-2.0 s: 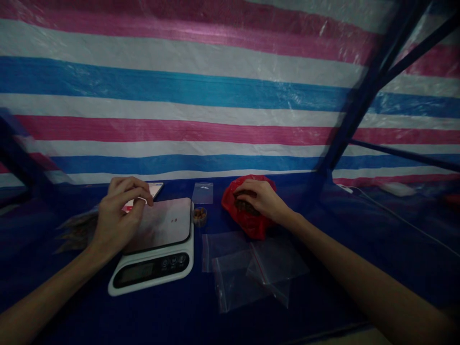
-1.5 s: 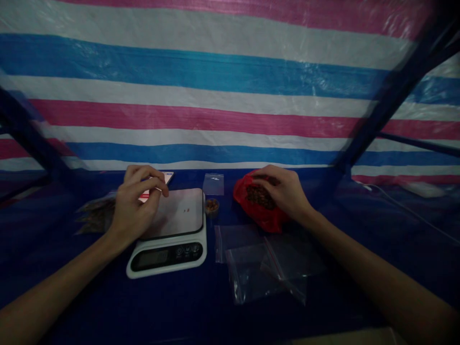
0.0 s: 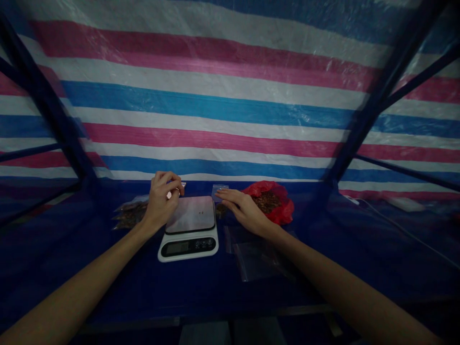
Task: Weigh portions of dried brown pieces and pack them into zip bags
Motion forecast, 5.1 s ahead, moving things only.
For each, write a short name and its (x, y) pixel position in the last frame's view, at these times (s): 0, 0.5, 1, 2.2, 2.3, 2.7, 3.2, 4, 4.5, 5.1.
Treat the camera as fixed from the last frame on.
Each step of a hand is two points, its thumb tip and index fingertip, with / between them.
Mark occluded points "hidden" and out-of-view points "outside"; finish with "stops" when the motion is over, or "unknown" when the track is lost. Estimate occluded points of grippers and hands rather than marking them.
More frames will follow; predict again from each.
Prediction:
left hand: (175, 189)/(183, 196) (174, 187)/(181, 195) (161, 186)/(168, 181) (170, 187)/(173, 165) (171, 188)/(175, 165) (177, 191)/(183, 169) (175, 192)/(180, 168) (169, 189)/(173, 166) (170, 189)/(178, 169) (170, 188)/(177, 168)
right hand: (223, 202)/(212, 196) (224, 202)/(215, 202) (238, 199)/(220, 190) (237, 205)/(234, 207) (235, 201)/(233, 202) (223, 205)/(221, 206) (239, 206)/(216, 196) (245, 196)/(228, 185) (232, 240)/(219, 250) (227, 242)/(216, 254)

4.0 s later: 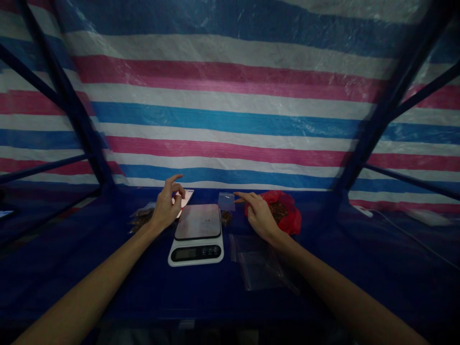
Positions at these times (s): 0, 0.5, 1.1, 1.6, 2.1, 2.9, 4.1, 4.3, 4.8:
small clear cup: (226, 218) (226, 218) (226, 218) (226, 218) (222, 206) (194, 213) stops
clear zip bag: hidden hidden hidden hidden hidden (253, 226) (253, 226) (251, 232) (192, 177)
left hand: (179, 198)/(183, 176) (180, 198)/(188, 179) (180, 197)/(187, 179) (180, 198)/(187, 181) (177, 197)/(185, 180) (178, 199)/(185, 180) (183, 198)/(193, 184) (183, 198)/(194, 185) (204, 214)/(208, 209)
right hand: (250, 206)/(233, 195) (237, 249)/(225, 258) (232, 251)/(222, 262) (229, 216)/(223, 200) (217, 212)/(218, 186) (283, 238)/(273, 237) (256, 237)/(247, 241) (260, 242)/(258, 248) (223, 208)/(219, 205)

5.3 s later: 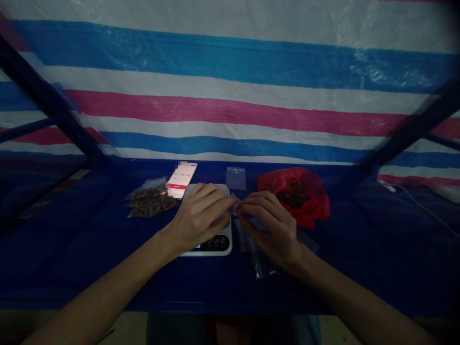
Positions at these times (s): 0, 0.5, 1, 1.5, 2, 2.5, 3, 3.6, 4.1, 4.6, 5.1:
small clear cup: (199, 199) (199, 199) (199, 199) (199, 199) (199, 199) (199, 199) (199, 201) (208, 177) (200, 178) (236, 180) hidden
clear zip bag: hidden (245, 207) hidden hidden (224, 227) (185, 195) (170, 183) (169, 188) (169, 187) (146, 194) hidden
left hand: (229, 211)/(236, 201) (233, 213)/(233, 212) (237, 206)/(234, 227) (243, 234)/(243, 190) (228, 218)/(246, 201) (235, 222)/(239, 218) (188, 175)/(191, 161) (195, 182)/(200, 173) (199, 185)/(200, 174) (189, 164)/(188, 161) (236, 189)/(226, 189)
right hand: (240, 213)/(234, 215) (243, 210)/(239, 210) (248, 216)/(238, 216) (249, 211)/(244, 212) (235, 232)/(224, 227) (224, 244)/(216, 246) (201, 207)/(203, 178) (205, 184)/(203, 174) (200, 186)/(195, 173) (233, 174)/(228, 161) (244, 187)/(237, 193)

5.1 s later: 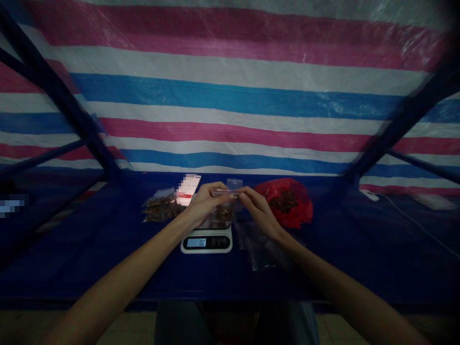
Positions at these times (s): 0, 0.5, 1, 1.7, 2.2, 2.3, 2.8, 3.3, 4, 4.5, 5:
clear zip bag: (224, 210) (242, 202) (240, 204) (237, 205) (240, 204) (240, 204) (240, 206) (240, 213) (157, 191) (148, 213) (148, 213)
pinch of dried brown pieces: hidden hidden hidden hidden hidden hidden hidden hidden hidden (280, 193) (259, 192)
left hand: (235, 195)/(227, 195) (235, 191)/(234, 195) (233, 192)/(231, 196) (237, 196)/(237, 199) (238, 194)/(237, 197) (236, 193)/(237, 196) (238, 196)/(237, 200) (241, 203)/(240, 208) (155, 178)/(148, 170) (154, 180)/(146, 166) (188, 189)/(198, 177)
right hand: (241, 194)/(236, 198) (249, 190)/(248, 198) (247, 191)/(248, 200) (243, 195)/(243, 197) (245, 195)/(243, 198) (244, 196)/(242, 200) (242, 198)/(242, 204) (241, 203)/(243, 209) (279, 205)/(276, 197) (286, 197)/(278, 194) (261, 193)/(255, 192)

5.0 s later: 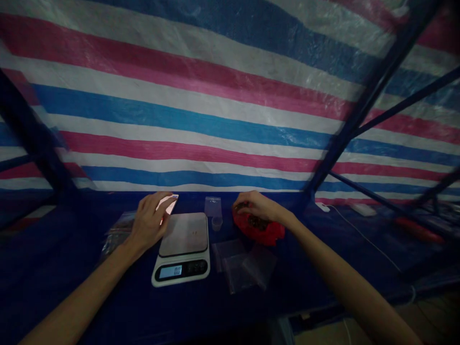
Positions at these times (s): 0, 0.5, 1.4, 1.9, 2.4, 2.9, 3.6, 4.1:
pinch of dried brown pieces: (236, 210) (217, 219) (215, 217) (216, 218) (216, 224) stops
left hand: (165, 211)/(177, 198) (158, 206)/(165, 189) (160, 210)/(171, 200) (162, 210)/(172, 203) (163, 210)/(172, 204) stops
right hand: (238, 211)/(232, 211) (220, 220)/(214, 224) (216, 221)/(214, 224) (218, 218)/(210, 223) (234, 207)/(212, 202) (253, 223)/(244, 216) (237, 233)/(236, 233) (228, 228)/(225, 230)

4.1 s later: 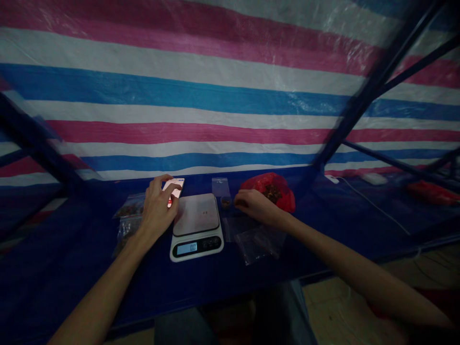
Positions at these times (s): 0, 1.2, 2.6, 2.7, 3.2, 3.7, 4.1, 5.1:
right hand: (237, 206)/(234, 208) (224, 214)/(222, 216) (269, 195)/(264, 194) (272, 191)/(267, 194) (231, 197)/(227, 201) (251, 182)/(242, 186) (272, 194)/(267, 194) (226, 193)/(221, 197)

